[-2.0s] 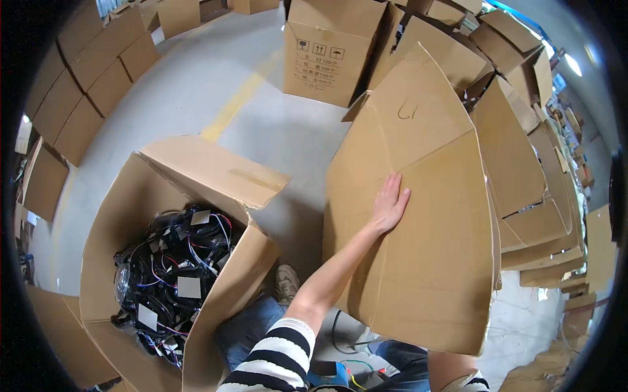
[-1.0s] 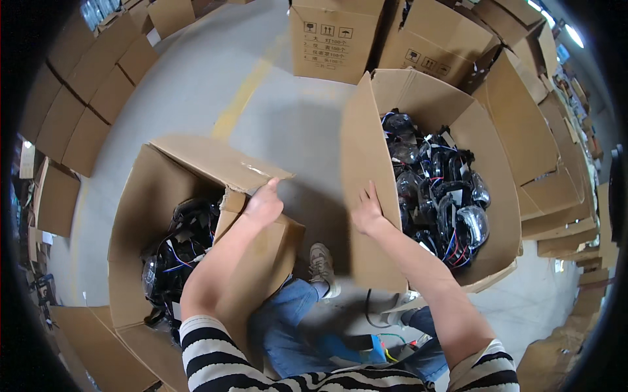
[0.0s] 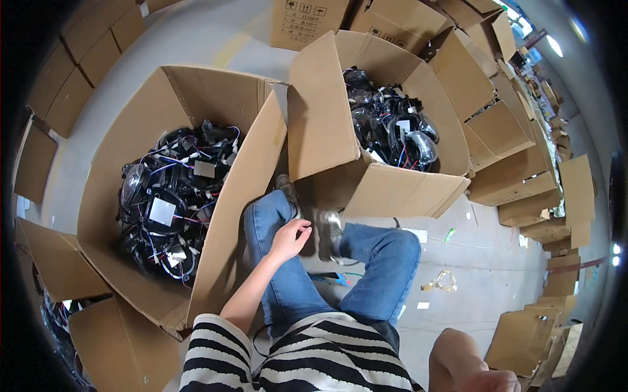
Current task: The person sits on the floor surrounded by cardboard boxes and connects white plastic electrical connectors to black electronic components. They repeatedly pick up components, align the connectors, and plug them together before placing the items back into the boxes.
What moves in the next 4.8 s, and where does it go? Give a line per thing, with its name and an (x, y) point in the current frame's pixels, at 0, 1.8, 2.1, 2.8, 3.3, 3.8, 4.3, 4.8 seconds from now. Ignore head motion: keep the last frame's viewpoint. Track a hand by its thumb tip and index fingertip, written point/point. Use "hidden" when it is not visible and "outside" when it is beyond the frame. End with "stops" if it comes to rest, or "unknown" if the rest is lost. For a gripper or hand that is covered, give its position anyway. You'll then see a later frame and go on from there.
large cardboard box of headlamps: (378, 127) (385, 114) (386, 117) (371, 170) (366, 161) (325, 144) (314, 140) (369, 189)
test cable with white connector: (359, 292) (359, 292) (359, 292) (359, 292) (359, 292) (359, 292) (358, 290) (416, 293)
left hand: (312, 230)/(310, 224) (312, 98)/(307, 104) (311, 113)/(299, 118) (271, 181)/(264, 180) (259, 173)/(257, 181) (241, 158)/(233, 154) (242, 159)/(232, 159) (381, 274)/(381, 271)

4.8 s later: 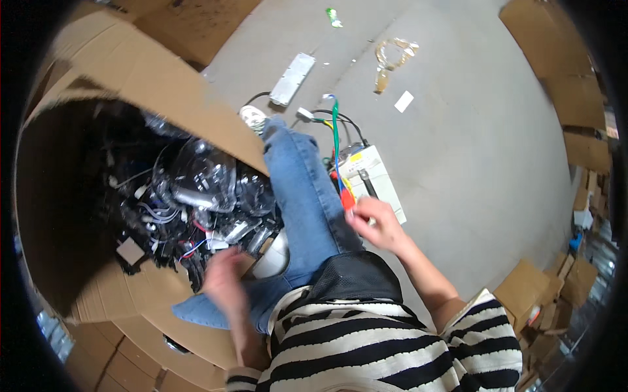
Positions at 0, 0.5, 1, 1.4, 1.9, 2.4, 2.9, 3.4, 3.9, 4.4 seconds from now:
test cable with white connector: (338, 157) (333, 199) (301, 278) (295, 272) (291, 296) (290, 307) (282, 298) (280, 295) (290, 296) (284, 310)
black headlamp with wires: (196, 271) (196, 271) (196, 271) (196, 271) (182, 272) (200, 283) (203, 286) (216, 286) (205, 289) (213, 287)
left hand: (224, 271)/(226, 262) (329, 296)/(328, 288) (266, 317)/(261, 308) (193, 268)/(186, 262) (179, 285)/(188, 287) (211, 308)/(213, 296) (230, 318)/(221, 308) (239, 318)/(231, 308) (217, 316)/(215, 308) (223, 325)/(229, 322)
right hand: (348, 219)/(353, 220) (329, 283)/(315, 266) (277, 317)/(274, 315) (264, 303)/(264, 299) (256, 319)/(252, 315) (248, 328)/(244, 325) (238, 320)/(238, 319) (244, 316)/(242, 315) (244, 320)/(239, 318) (235, 327)/(228, 325)

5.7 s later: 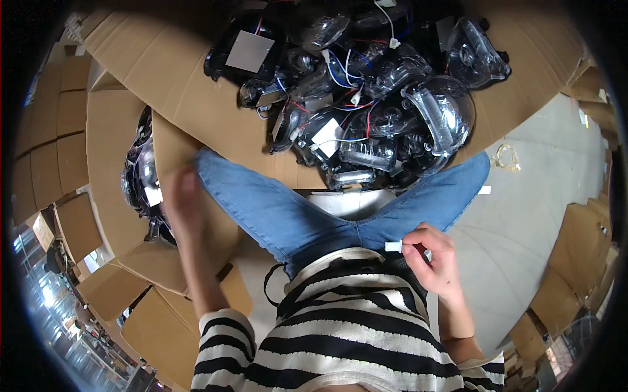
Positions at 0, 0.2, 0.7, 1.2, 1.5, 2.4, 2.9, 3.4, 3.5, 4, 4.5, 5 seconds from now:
test cable with white connector: (394, 247) (386, 246) (372, 241) (366, 239) (373, 257) (374, 228) (415, 246) (405, 244) (398, 235) (422, 237) (400, 240) (390, 242)
black headlamp with wires: (287, 125) (287, 125) (286, 132) (272, 121) (334, 185) (350, 176) (346, 172) (364, 183) (364, 183) (169, 202) (160, 155) (160, 155)
left hand: (189, 177)/(184, 166) (278, 129)/(275, 123) (292, 113)/(289, 111) (298, 148)/(302, 145) (330, 184)/(344, 166) (349, 217)/(369, 187) (340, 221)/(349, 215) (337, 227)/(339, 233) (339, 231)/(340, 235) (74, 274)/(76, 257) (217, 166)/(200, 148) (366, 142)/(357, 124)
right hand: (405, 248)/(407, 247) (397, 246)/(399, 246) (383, 242)/(383, 242) (378, 240)/(380, 238) (385, 258)/(386, 253) (390, 234)/(393, 234) (424, 246)/(426, 240) (418, 245)/(423, 239) (415, 241)/(421, 236) (432, 239)/(432, 237) (410, 241)/(411, 240) (402, 245)/(404, 244)

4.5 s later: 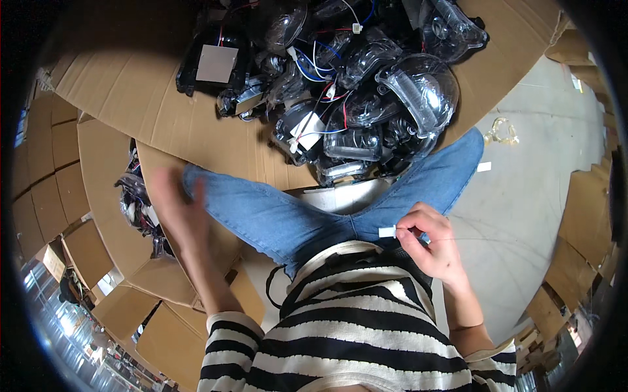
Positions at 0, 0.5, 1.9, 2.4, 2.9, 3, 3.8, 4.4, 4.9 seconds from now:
test cable with white connector: (389, 232) (379, 235) (373, 265) (368, 220) (402, 241) (403, 245) (427, 226) (401, 235) (396, 233)
black headlamp with wires: (353, 143) (358, 145) (322, 166) (332, 179) (327, 167) (328, 166) (292, 187) (138, 208) (138, 208)
black headlamp with wires: (367, 108) (367, 108) (367, 108) (367, 108) (367, 108) (367, 108) (367, 108) (367, 108) (357, 144)
left hand: (200, 181)/(181, 167) (348, 134)/(337, 118) (342, 217)/(356, 184) (341, 207)/(358, 174) (327, 218)/(335, 206) (324, 218)/(333, 209) (156, 257)/(154, 239) (319, 157)/(321, 144) (348, 160)/(337, 160)
right hand: (399, 233)/(401, 231) (393, 237)/(395, 236) (387, 262)/(390, 258) (383, 227)/(390, 226) (415, 241)/(415, 237) (416, 244)/(416, 240) (435, 229)/(436, 231) (415, 237)/(415, 237) (408, 236)/(408, 234)

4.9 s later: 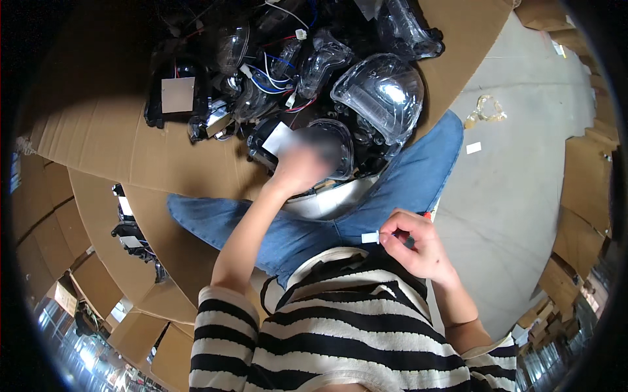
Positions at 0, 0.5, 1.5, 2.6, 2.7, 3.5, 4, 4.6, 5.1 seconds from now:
test cable with white connector: (371, 237) (367, 239) (358, 239) (345, 236) (342, 236) (381, 250) (372, 260) (370, 252) (375, 236)
black headlamp with wires: (327, 149) (326, 156) (300, 194) (289, 195) (290, 193) (299, 197) (304, 204) (306, 210) (303, 214)
left hand: (324, 165)/(314, 166) (342, 135)/(329, 125) (302, 174)/(312, 182) (315, 234)/(327, 201) (315, 233)/(327, 200) (303, 242)/(313, 239) (296, 240)/(297, 261) (296, 244)/(295, 263) (288, 242)/(294, 259)
right hand: (384, 239)/(384, 237) (381, 242)/(380, 239) (372, 240)/(373, 239) (359, 242)/(362, 239) (358, 240)/(362, 237) (394, 248)/(394, 247) (386, 259)/(390, 251) (399, 262)/(393, 249) (391, 235)/(394, 231)

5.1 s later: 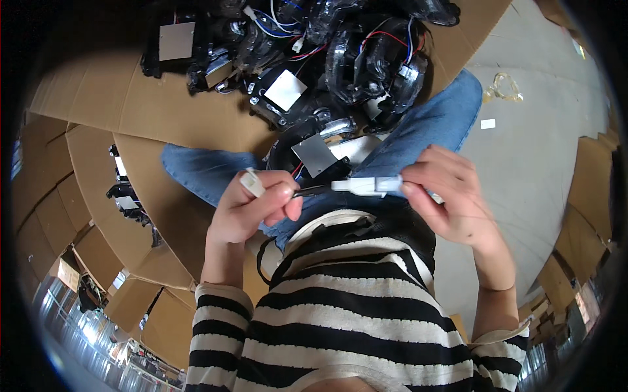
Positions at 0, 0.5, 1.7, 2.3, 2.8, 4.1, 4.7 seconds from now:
test cable with white connector: (389, 184) (539, 340) (548, 251) (393, 212) (362, 200) (408, 208) (400, 224)
black headlamp with wires: (306, 157) (93, 214) (119, 190) stops
black headlamp with wires: hidden hidden (361, 63) (341, 145) (315, 128) (306, 137) (314, 149)
left hand: (285, 185)/(291, 207) (66, 287)/(68, 282) (382, 40)/(372, 39) (321, 128)/(340, 122) (318, 186)/(331, 157) (315, 200)/(318, 203) (322, 235)/(325, 229)
right hand: (407, 185)/(412, 179) (529, 333)/(507, 344) (545, 248)/(535, 259) (407, 214)/(399, 222) (379, 206)/(378, 204) (424, 206)/(426, 203) (416, 220)/(420, 216)

